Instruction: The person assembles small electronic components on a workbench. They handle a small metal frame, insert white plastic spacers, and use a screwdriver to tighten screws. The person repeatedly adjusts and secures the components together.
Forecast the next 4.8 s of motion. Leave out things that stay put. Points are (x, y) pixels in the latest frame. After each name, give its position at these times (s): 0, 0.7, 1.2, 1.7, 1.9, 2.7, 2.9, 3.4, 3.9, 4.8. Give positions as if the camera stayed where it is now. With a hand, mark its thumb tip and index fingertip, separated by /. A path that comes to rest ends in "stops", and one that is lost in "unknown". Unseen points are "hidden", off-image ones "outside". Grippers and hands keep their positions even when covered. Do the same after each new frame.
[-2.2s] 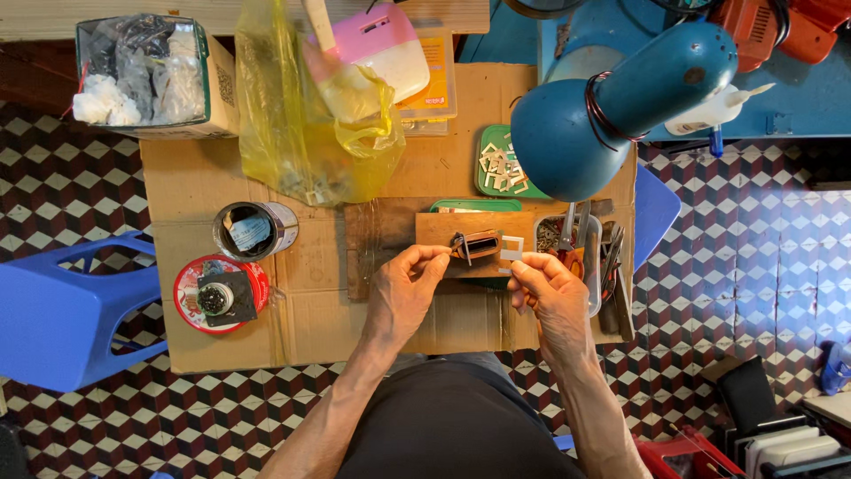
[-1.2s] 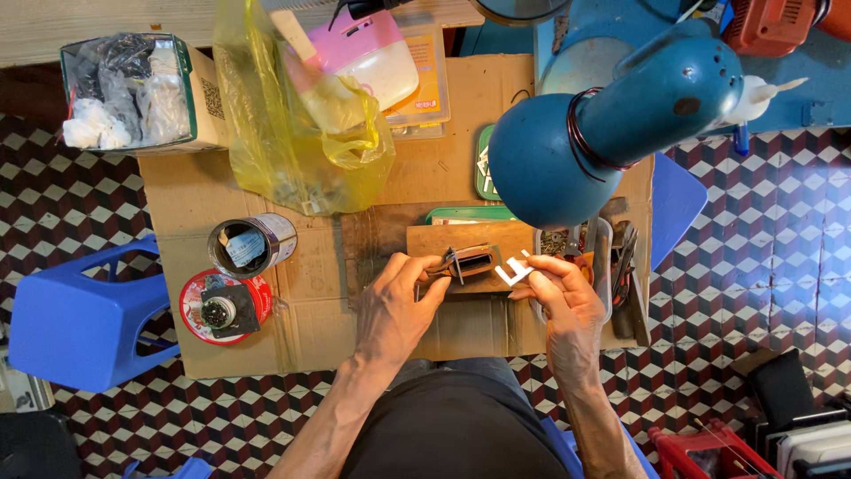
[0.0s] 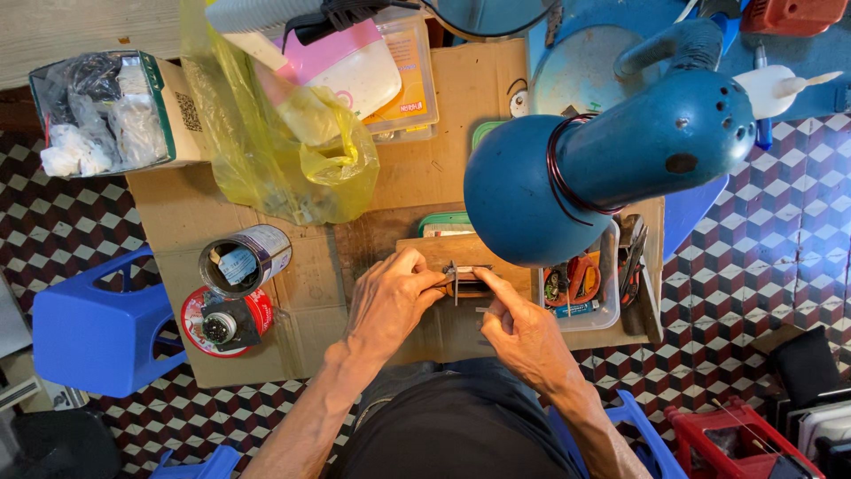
E-shaped metal lamination: hidden (481, 313) (485, 307) (463, 326) (460, 326) (463, 330) (467, 326) (471, 323) stops
left hand: (439, 295)/(441, 277) (441, 292)/(446, 271) (429, 320)/(430, 303) (445, 339)/(455, 335) (438, 337)/(452, 340) (429, 326)/(452, 330) (436, 332)/(454, 322) (446, 338)/(456, 320) (453, 328)/(465, 312) (443, 323)/(461, 317)
right hand: (489, 322)/(481, 267) (487, 310)/(491, 274) (506, 310)/(499, 287) (483, 330)/(480, 307) (478, 331)/(476, 308) (483, 334)/(480, 311) (488, 331)/(485, 311) (492, 330)/(490, 305) (498, 336)/(503, 301) (494, 339)/(497, 309)

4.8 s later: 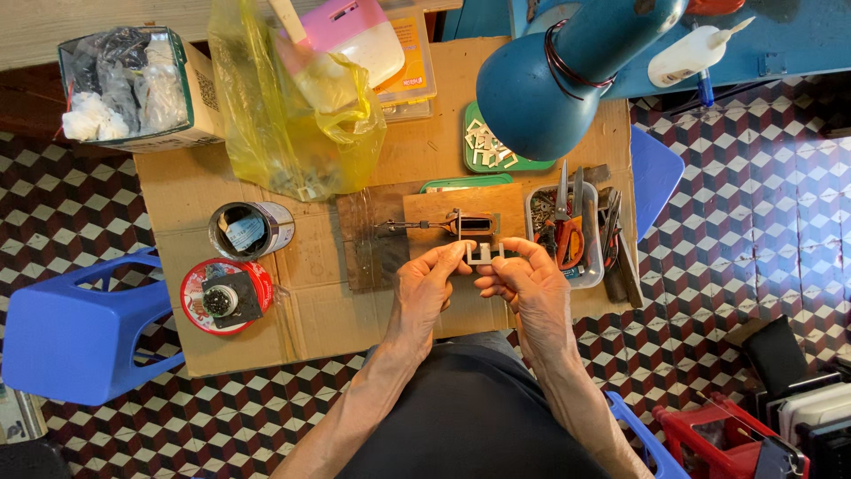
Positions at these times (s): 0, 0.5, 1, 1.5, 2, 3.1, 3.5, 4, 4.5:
E-shaped metal lamination: (484, 253) (484, 254) (484, 258) (488, 274) (511, 256) (489, 287) (505, 275) (523, 271) (534, 236)
flat metal file with orange handle: (577, 213) (577, 213) (577, 213) (577, 213) (577, 213) (577, 213) (577, 213) (583, 206) (623, 225)
left hand: (456, 248)/(471, 249) (458, 251)/(469, 257) (465, 261)/(467, 257) (475, 280)/(481, 271) (496, 265)/(515, 266) (486, 297)/(488, 278) (505, 285)/(499, 264) (522, 279)/(511, 256) (523, 229)/(531, 217)
right hand: (502, 259)/(502, 242) (505, 258)/(500, 242) (503, 259)/(500, 242) (508, 286)/(506, 272) (501, 319)/(520, 287) (536, 209)/(529, 199) (618, 224)/(615, 229) (571, 210)/(581, 205) (612, 233)/(598, 207)

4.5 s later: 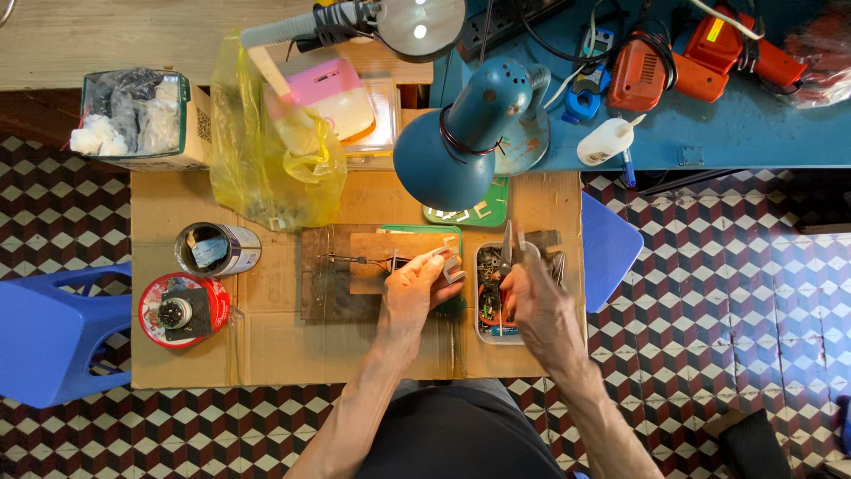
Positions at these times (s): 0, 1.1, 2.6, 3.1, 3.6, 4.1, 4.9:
flat metal file with orange handle: (525, 263) (442, 262) (447, 268) (452, 265) (463, 264) (475, 258) (448, 273)
right hand: (524, 273)/(517, 249) (443, 270)/(447, 240) (448, 276)/(446, 257) (452, 270)/(442, 259) (460, 265)/(451, 250) (471, 257)/(465, 255) (447, 274)/(451, 244)

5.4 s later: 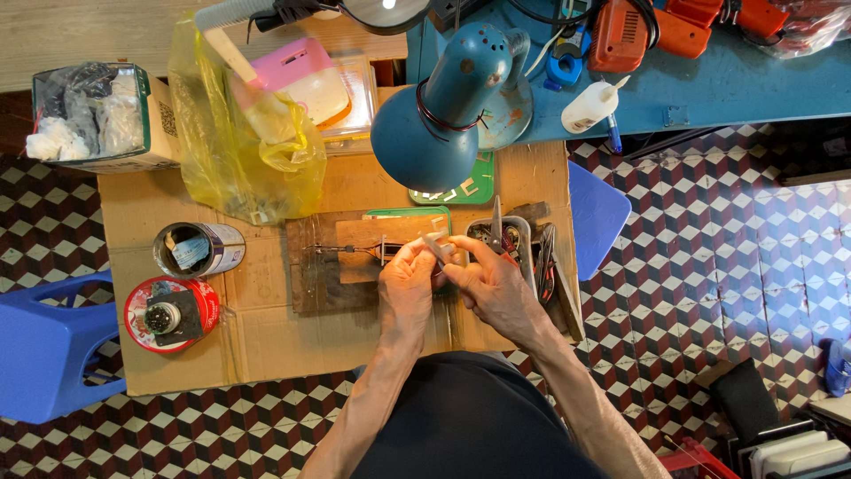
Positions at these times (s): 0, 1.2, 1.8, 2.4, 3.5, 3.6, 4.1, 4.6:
E-shaped metal lamination: (443, 247) (448, 249) (445, 248) (449, 250) (436, 250) (432, 254) (430, 251) (423, 241)
flat metal file with orange handle: (449, 265) (457, 265) (454, 271) (454, 269) (508, 265) (505, 263) hidden hidden
left hand: (431, 244)/(443, 235) (431, 244)/(441, 233) (429, 250)/(440, 237) (439, 252)/(453, 242) (424, 246)/(429, 230) (415, 239)/(427, 235) (424, 253)/(423, 248) (415, 247)/(417, 233)
right hand: (453, 265)/(446, 244) (460, 268)/(455, 238) (460, 277)/(457, 241) (460, 269)/(458, 237) (509, 263)/(500, 272) (504, 260)/(505, 255) (435, 252)/(431, 243) (433, 234)/(422, 228)

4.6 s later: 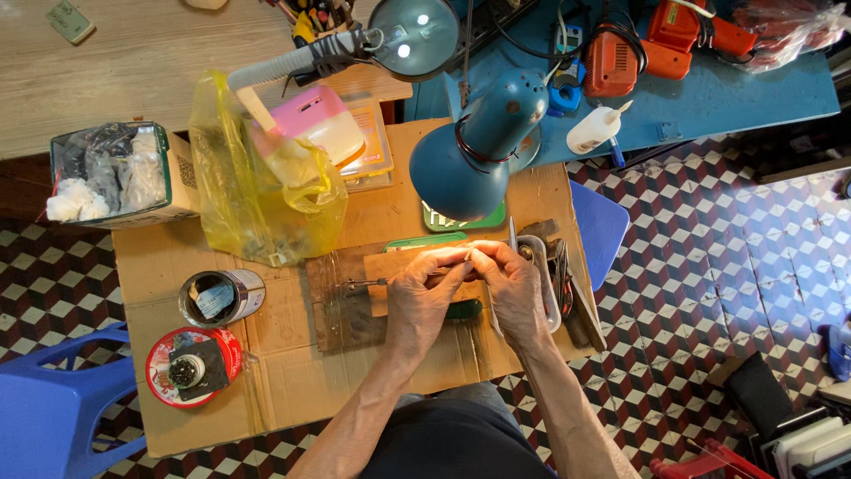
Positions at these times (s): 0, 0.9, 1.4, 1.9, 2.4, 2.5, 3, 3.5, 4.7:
E-shaped metal lamination: (469, 259) (455, 240) (437, 234) (428, 264) (464, 262) (465, 268) (458, 278) (456, 266) (436, 270)
left hand: (468, 267)/(467, 253) (457, 254)/(450, 243) (434, 239)/(432, 236) (425, 248)/(423, 256) (407, 309)/(405, 251) (408, 310)/(411, 253) (418, 297)/(415, 260) (420, 296)/(406, 268) (416, 299)/(401, 272)
right hand: (476, 252)/(463, 247) (463, 248)/(457, 234) (483, 239)/(476, 230) (433, 278)/(436, 255) (472, 276)/(468, 273) (477, 276)/(473, 273) (463, 283)/(461, 282) (467, 277)/(466, 276) (437, 276)/(446, 284)

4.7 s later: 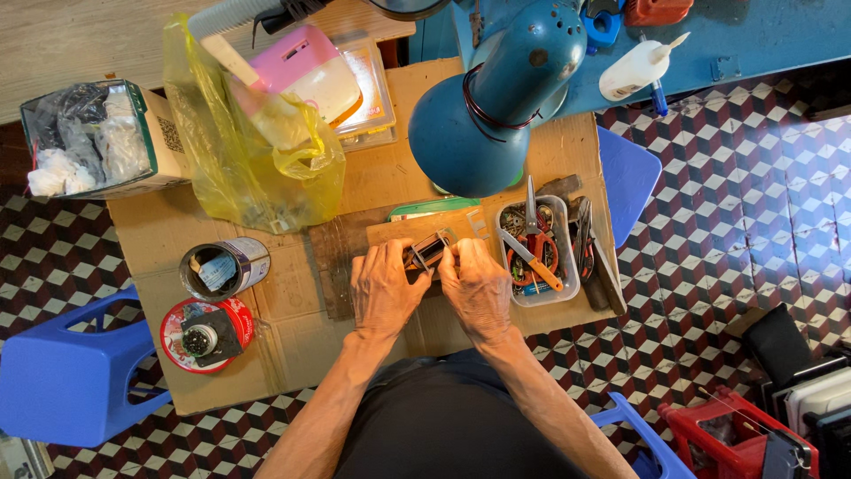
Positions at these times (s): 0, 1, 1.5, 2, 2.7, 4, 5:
E-shaped metal lamination: (445, 245) (444, 241) (444, 239) (448, 240) (426, 248) (421, 251) (424, 259)
right hand: (447, 251)/(457, 260) (448, 253)/(455, 251) (450, 249)/(457, 249) (452, 251)/(456, 250) (434, 261)/(438, 256) (431, 263)/(435, 252) (453, 254)/(451, 236)

